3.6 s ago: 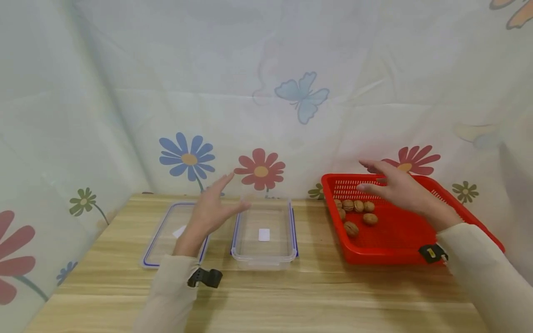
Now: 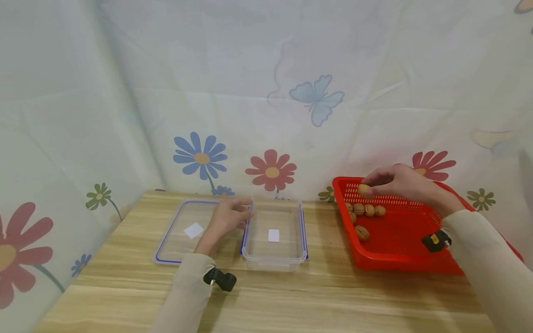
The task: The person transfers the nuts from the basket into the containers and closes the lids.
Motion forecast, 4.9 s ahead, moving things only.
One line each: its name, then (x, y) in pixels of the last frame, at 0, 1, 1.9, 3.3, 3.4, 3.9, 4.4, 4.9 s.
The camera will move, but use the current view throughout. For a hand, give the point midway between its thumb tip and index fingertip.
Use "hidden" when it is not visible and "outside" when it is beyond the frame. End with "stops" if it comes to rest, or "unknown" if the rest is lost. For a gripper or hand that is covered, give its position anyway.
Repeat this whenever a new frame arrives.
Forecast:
small walnut: (365, 191) (320, 190) (280, 213) (256, 248) (256, 249) (256, 252) stops
right hand: (355, 189) (313, 188) (274, 210) (251, 245) (252, 247) (253, 249) (253, 250) (258, 234)

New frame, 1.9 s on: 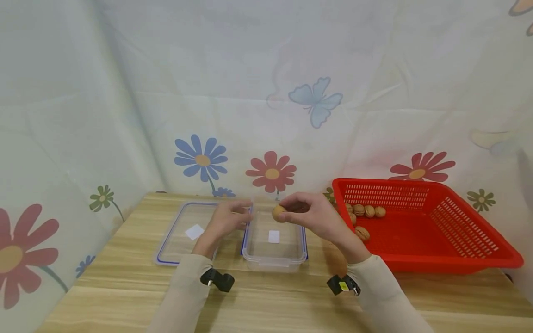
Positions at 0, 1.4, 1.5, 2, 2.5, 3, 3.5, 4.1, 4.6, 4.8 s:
small walnut: (279, 214) (256, 249) (256, 250) (256, 252) stops
right hand: (273, 211) (251, 246) (251, 248) (253, 250) (253, 250) (257, 235) (285, 211) (326, 192) (343, 189) (347, 192)

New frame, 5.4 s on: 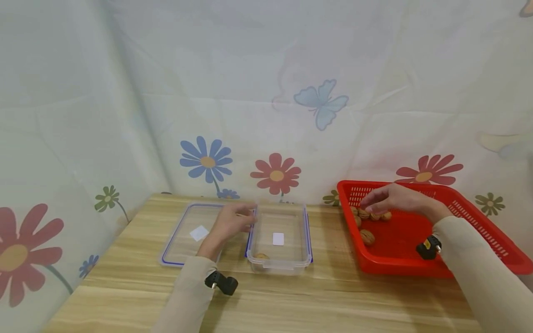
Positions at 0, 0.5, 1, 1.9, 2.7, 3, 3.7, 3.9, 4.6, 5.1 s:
large walnut: (367, 237) (367, 237) (368, 236) (367, 227) (364, 200) (359, 193) (335, 193) (324, 199) (291, 220) (282, 231)
right hand: (356, 208) (357, 221) (355, 230) (355, 224) (354, 197) (349, 191) (327, 191) (317, 196) (286, 217) (277, 227)

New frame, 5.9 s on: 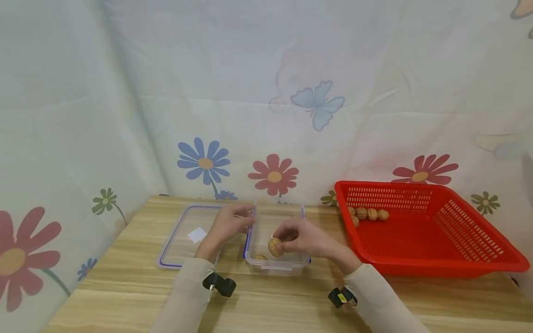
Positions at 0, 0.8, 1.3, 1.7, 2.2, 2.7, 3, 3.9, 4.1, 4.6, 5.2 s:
large walnut: (276, 247) (273, 255) (273, 257) stops
right hand: (270, 242) (267, 252) (270, 255) (270, 256) (269, 249) (279, 225) (292, 207) (327, 182) (335, 181) (349, 183) (360, 190)

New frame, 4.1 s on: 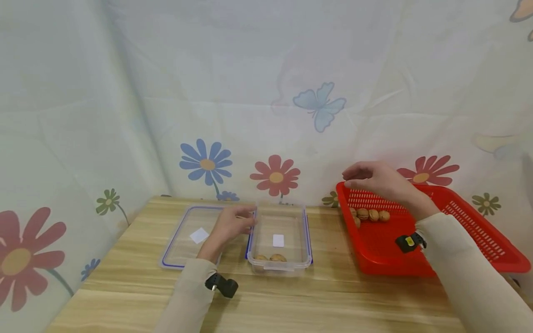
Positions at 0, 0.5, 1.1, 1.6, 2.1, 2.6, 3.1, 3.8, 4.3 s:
small walnut: (384, 216) (384, 216) (384, 216) (384, 216) (384, 216) (384, 215) (385, 219) (383, 210) (372, 194)
right hand: (337, 182) (350, 184) (362, 192) (368, 199) (372, 205) (370, 211) (373, 218) (370, 208) (361, 194)

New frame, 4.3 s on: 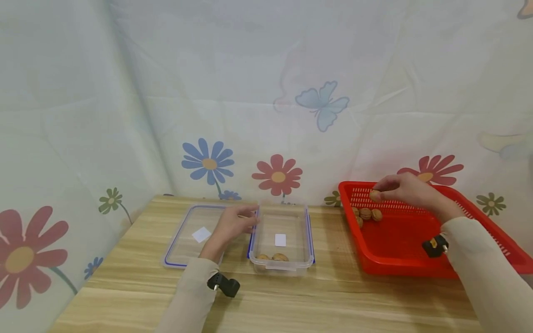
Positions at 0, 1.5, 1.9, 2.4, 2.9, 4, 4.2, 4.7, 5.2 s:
small walnut: (376, 195) (323, 214) (311, 227) (302, 238) (297, 247) (297, 259) stops
right hand: (364, 194) (315, 213) (303, 225) (294, 236) (289, 246) (288, 252) (289, 252) (288, 246) (298, 231)

